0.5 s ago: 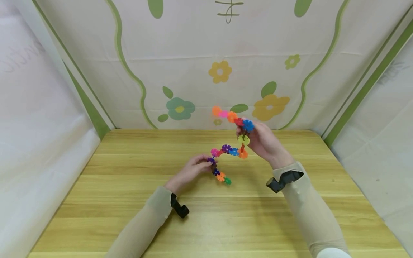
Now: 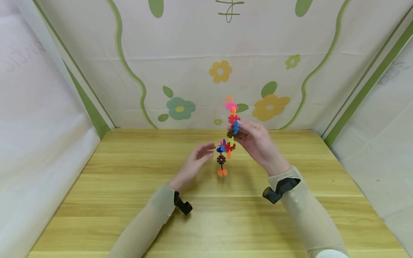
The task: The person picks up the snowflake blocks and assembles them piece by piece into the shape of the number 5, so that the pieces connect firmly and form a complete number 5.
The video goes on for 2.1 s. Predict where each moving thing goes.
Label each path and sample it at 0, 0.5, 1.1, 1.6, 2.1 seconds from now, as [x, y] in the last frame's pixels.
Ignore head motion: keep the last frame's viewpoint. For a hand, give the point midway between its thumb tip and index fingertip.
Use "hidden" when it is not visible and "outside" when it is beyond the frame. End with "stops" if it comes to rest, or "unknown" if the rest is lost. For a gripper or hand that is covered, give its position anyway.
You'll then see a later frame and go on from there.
left hand: [213, 149] [218, 136] [218, 135] [213, 131] [210, 126]
right hand: [236, 124] [227, 127] [219, 131] [224, 133] [232, 153]

